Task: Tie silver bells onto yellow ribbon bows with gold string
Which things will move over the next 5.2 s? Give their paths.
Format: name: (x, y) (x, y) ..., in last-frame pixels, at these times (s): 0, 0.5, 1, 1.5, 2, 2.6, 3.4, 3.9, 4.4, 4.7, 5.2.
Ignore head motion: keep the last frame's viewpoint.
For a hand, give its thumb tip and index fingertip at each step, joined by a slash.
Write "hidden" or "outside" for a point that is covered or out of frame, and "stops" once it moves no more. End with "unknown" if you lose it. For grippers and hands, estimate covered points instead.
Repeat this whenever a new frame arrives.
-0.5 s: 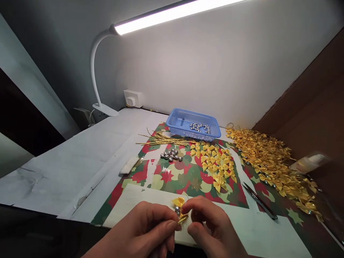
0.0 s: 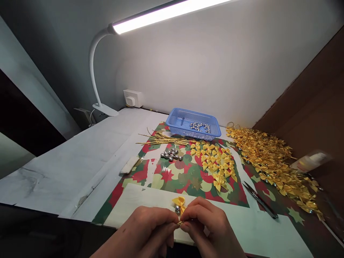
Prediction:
yellow ribbon bow with silver bell and gold string: (180, 208) (181, 209) (184, 212) (184, 208) (186, 207) (189, 205) (185, 207) (184, 206) (180, 202) stops
left hand: (179, 221)/(169, 254) (173, 218)/(180, 210) (178, 197)/(177, 206) (180, 196)/(185, 204) (177, 213)/(183, 212) (183, 209)/(186, 221) (185, 208)/(182, 215) (184, 207)/(180, 214) (184, 206)/(170, 205) (183, 204)/(170, 201) (181, 201)/(170, 200)
right hand: (183, 223)/(179, 226) (184, 234)/(185, 244) (195, 222)/(195, 233) (193, 211)/(189, 220) (198, 208)/(191, 217) (197, 207)/(192, 216) (193, 206)/(188, 216) (223, 186)/(210, 181) (183, 213)/(185, 232) (195, 212)/(184, 210) (197, 210)/(186, 207)

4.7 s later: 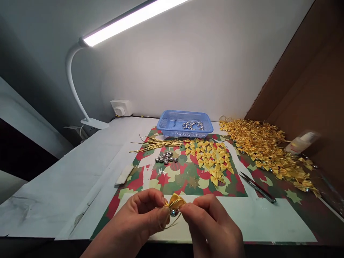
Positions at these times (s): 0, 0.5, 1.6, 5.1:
yellow ribbon bow with silver bell and gold string: (174, 204) (173, 203) (174, 210) (175, 212)
left hand: (174, 208)/(162, 207) (173, 205)/(163, 206) (174, 214)/(163, 215) (177, 214)/(169, 220)

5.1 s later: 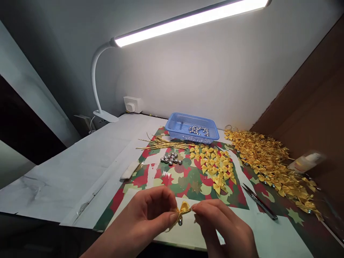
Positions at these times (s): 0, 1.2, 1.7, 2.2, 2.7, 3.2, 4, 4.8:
yellow ribbon bow with silver bell and gold string: (182, 211) (179, 206) (177, 201) (184, 224) (180, 217) stops
left hand: (184, 214)/(176, 219) (183, 205)/(173, 207) (180, 203)/(171, 204) (184, 223)/(176, 232) (177, 227)/(179, 220) (176, 215)/(177, 224) (176, 217)/(178, 213) (180, 208)/(174, 231)

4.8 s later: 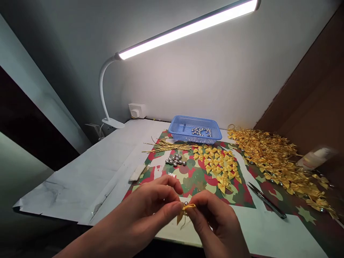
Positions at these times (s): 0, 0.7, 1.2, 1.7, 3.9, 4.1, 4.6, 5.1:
yellow ribbon bow with silver bell and gold string: (184, 210) (184, 205) (185, 201) (178, 200) (177, 203) (178, 203) (177, 205) (176, 209)
left hand: (184, 204)/(180, 225) (185, 207)/(185, 220) (184, 205)/(185, 215) (180, 202)/(179, 210) (180, 202)/(171, 212) (180, 202)/(172, 211) (179, 199)/(172, 214) (178, 206)/(172, 216)
right hand: (187, 205)/(186, 217) (189, 207)/(186, 215) (192, 199)/(186, 206) unknown

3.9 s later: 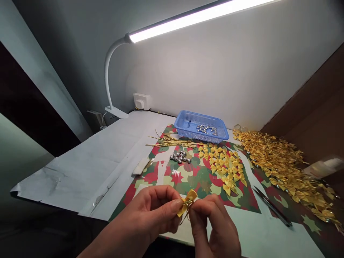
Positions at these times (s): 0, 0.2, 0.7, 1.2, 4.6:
left hand: (192, 203)/(181, 212) (192, 203)/(182, 212) (190, 200)/(182, 214) (191, 208)/(182, 217) (178, 195)/(178, 208)

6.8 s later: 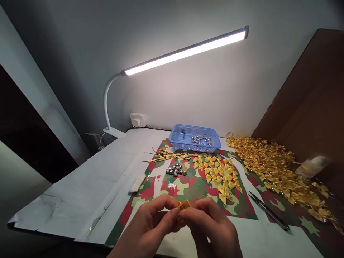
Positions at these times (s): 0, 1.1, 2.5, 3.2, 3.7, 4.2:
yellow ribbon bow with silver bell and gold string: (182, 206) (180, 210) (183, 212) (181, 217) (182, 207) (182, 208)
left hand: (185, 206)/(184, 222) (179, 200)/(172, 218) (186, 205)/(179, 219) (182, 202)/(178, 217) (182, 210)/(181, 226) (181, 204)/(181, 223)

